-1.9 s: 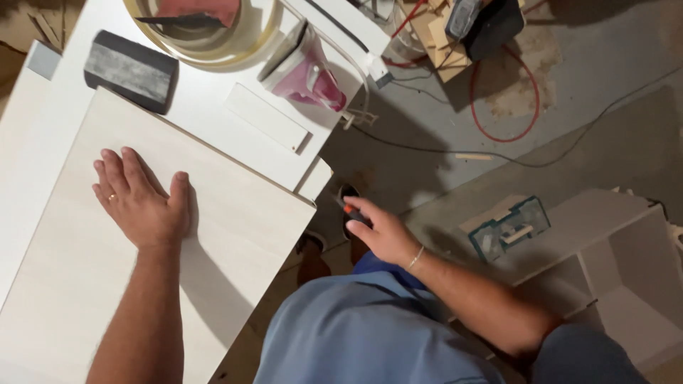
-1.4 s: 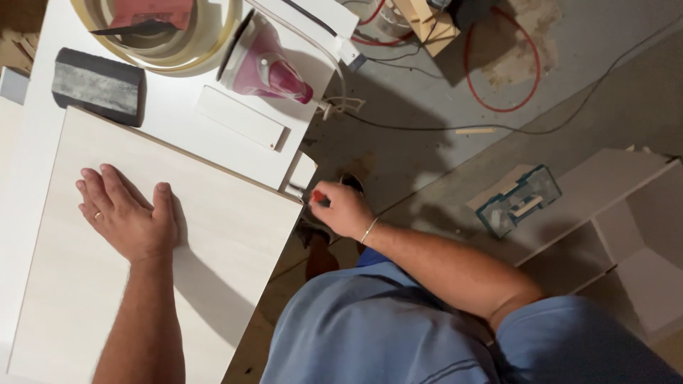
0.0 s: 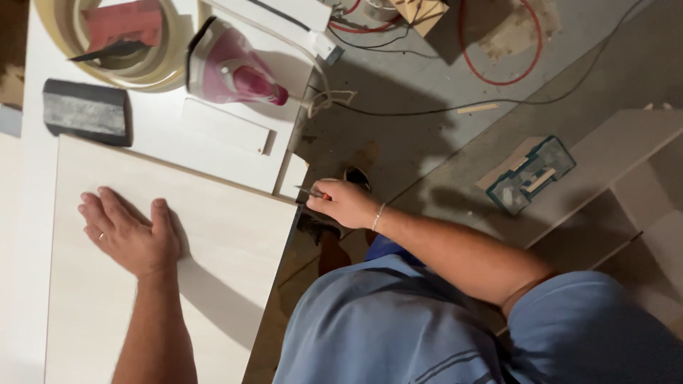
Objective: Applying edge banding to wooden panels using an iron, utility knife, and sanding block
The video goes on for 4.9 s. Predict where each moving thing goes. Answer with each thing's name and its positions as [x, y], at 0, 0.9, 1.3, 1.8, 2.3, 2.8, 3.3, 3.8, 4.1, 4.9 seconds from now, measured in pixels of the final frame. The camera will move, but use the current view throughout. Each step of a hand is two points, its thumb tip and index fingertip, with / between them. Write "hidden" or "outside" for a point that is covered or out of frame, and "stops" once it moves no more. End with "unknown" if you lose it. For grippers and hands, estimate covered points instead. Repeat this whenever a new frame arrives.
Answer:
orange and black utility knife: [318, 195] [333, 217] [336, 219] [337, 202] [351, 179] [370, 173] [333, 170] [340, 171] [345, 182] [336, 198]
large pale wood-grain panel: [160, 293] [160, 294] [164, 296] [178, 258] [173, 262] [168, 284] [159, 284] [157, 283] [159, 280] [159, 274]
left hand: [159, 201]/[102, 192] [160, 199]/[103, 190] [161, 199]/[105, 191] [157, 322]/[123, 349] [179, 363]/outside [168, 334]/[131, 345] [156, 301]/[109, 296] [154, 300]/[103, 298] [156, 297]/[102, 297] [152, 301]/[102, 299]
right hand: [308, 199]/[326, 204] [300, 197]/[313, 221] [302, 201]/[317, 224] [301, 196]/[302, 185] [309, 166]/[316, 168] [338, 150]/[339, 165] [311, 167]/[323, 172] [312, 168]/[323, 174] [310, 170]/[320, 181] [308, 176]/[310, 187]

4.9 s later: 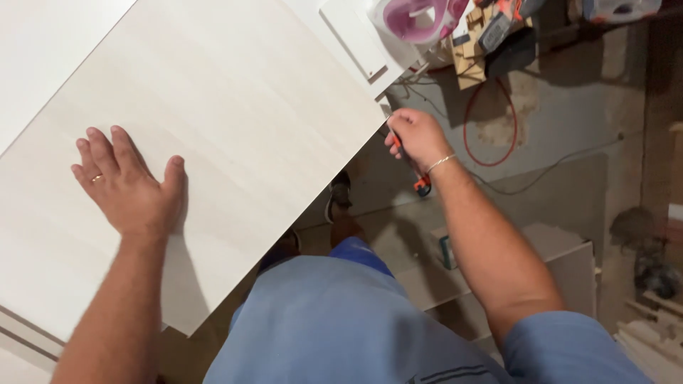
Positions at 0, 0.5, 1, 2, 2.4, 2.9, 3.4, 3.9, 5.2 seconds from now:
orange and black utility knife: [406, 153] [384, 178] [408, 158] [402, 142] [404, 156] [400, 167] [395, 173] [385, 180] [344, 222]
large pale wood-grain panel: [197, 139] [186, 148] [204, 138] [207, 142] [207, 142] [206, 141] [202, 146] [201, 147] [187, 153]
left hand: [178, 160]/[115, 130] [173, 162]/[110, 131] [176, 164]/[113, 133] [178, 165]/[115, 136] [179, 164]/[116, 136] [179, 163]/[116, 135] [179, 164]/[115, 135] [177, 165]/[115, 136] [175, 175]/[114, 138]
right hand: [392, 122]/[388, 132] [371, 145]/[369, 155] [397, 125]/[391, 134] [395, 123]/[393, 135] [392, 127]/[391, 138] [390, 128]/[388, 139] [386, 134]/[381, 142] [377, 144]/[372, 151] [334, 183]/[329, 189]

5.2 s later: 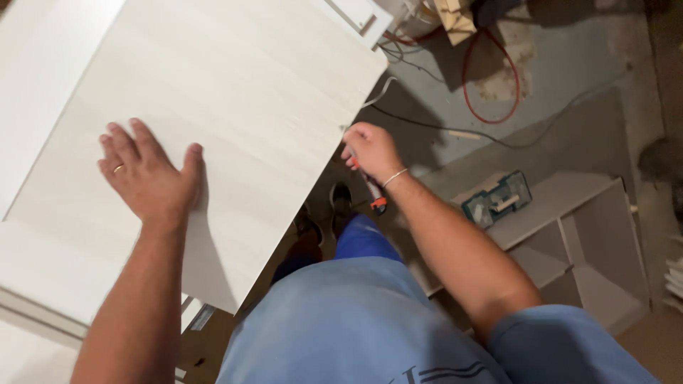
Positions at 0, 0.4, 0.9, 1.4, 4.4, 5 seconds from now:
orange and black utility knife: [364, 175] [360, 176] [353, 194] [330, 232] [314, 333] [390, 264]
large pale wood-grain panel: [203, 128] [194, 127] [201, 134] [202, 146] hidden [199, 153]
left hand: [195, 149]/[134, 123] [196, 171]/[144, 133] stops
right hand: [347, 137]/[344, 144] [346, 144]/[344, 154] [335, 159]/[335, 168] [313, 196]/[312, 204] [282, 321]/[288, 329] [372, 236]/[368, 241]

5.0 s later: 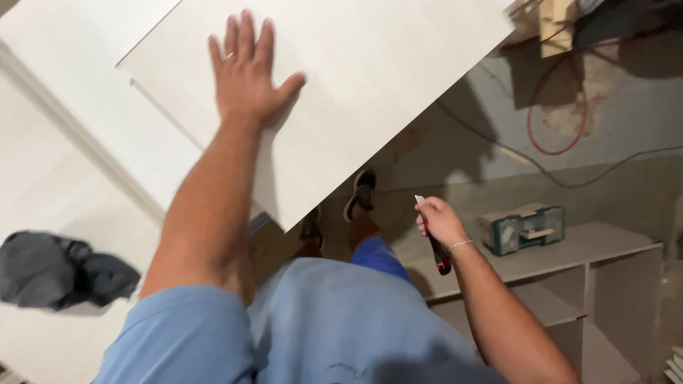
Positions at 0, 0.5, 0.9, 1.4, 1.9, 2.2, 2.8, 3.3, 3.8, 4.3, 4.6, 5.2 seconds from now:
orange and black utility knife: [433, 237] [513, 107] [506, 92] [522, 39] [520, 37] [517, 40] [517, 42] [525, 77] [520, 85] [513, 90] [510, 93] [498, 104]
large pale wood-grain panel: [309, 53] [318, 24] [322, 26] [323, 28] [324, 29] [324, 30] [325, 29] [327, 30] stops
left hand: [304, 72]/[268, 19] [301, 73]/[256, 26] [298, 81]/[255, 28] [294, 85]/[258, 28] [293, 87]/[254, 33] [294, 86]/[254, 32] [295, 85]/[256, 32] [296, 84]/[256, 31] [297, 82]/[258, 29] stops
right hand: [423, 205]/[417, 209] [514, 69]/[500, 76] [490, 63]/[474, 78] [522, 35]/[519, 51] [516, 34]/[519, 49] [514, 36]/[517, 50] [512, 37]/[514, 54] [510, 41]/[505, 54] [506, 48]/[495, 57] [499, 53]/[488, 62] [497, 54]/[487, 64] [483, 66]/[474, 76]

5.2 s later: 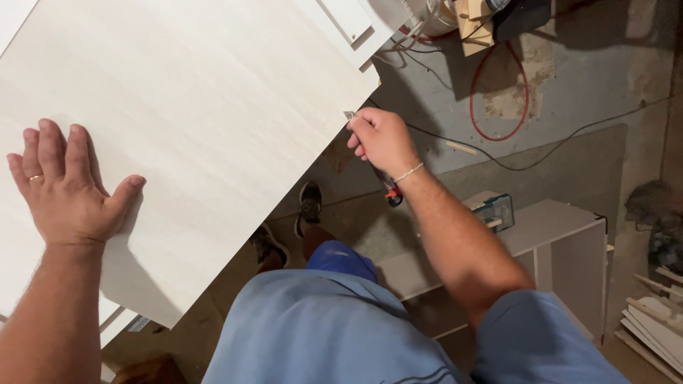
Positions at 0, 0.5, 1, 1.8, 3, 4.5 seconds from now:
orange and black utility knife: [377, 164] [382, 157] [342, 201] [377, 163] [348, 188] [281, 258]
large pale wood-grain panel: [174, 112] [173, 114] [173, 113] [167, 121] [159, 127] [126, 155]
left hand: [139, 180]/[77, 125] [139, 181]/[77, 126] [137, 180]/[76, 125] [134, 181]/[72, 124] [128, 180]/[69, 121] [119, 180]/[58, 121]
right hand: [355, 126]/[349, 136] [361, 116]/[356, 126] [321, 164]/[315, 173] [353, 122]/[351, 135] [325, 150]/[323, 162] [258, 224]/[255, 233]

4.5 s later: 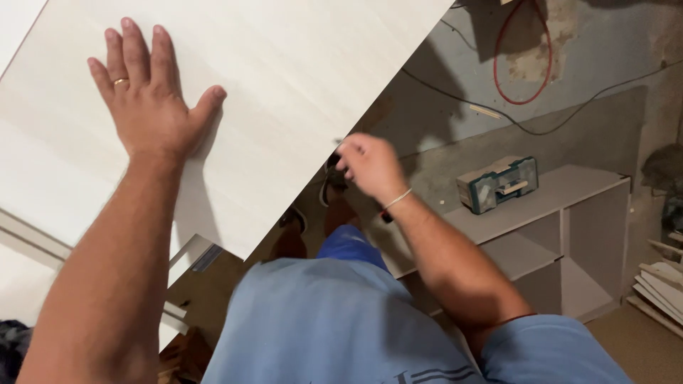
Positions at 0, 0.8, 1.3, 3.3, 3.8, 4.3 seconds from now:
orange and black utility knife: [365, 183] [345, 206] [342, 209] [260, 292] [262, 289] [263, 286]
large pale wood-grain panel: [224, 64] [204, 93] [227, 98] [235, 153] [238, 154] [242, 154]
left hand: [221, 88]/[158, 25] [221, 87]/[158, 27] [231, 125]/[177, 59] [232, 133]/[189, 131] unknown
right hand: [342, 148]/[337, 159] [324, 170]/[320, 183] [319, 179]/[316, 193] [239, 275]/[237, 287] [254, 284]/[245, 263] [258, 281]/[247, 261]

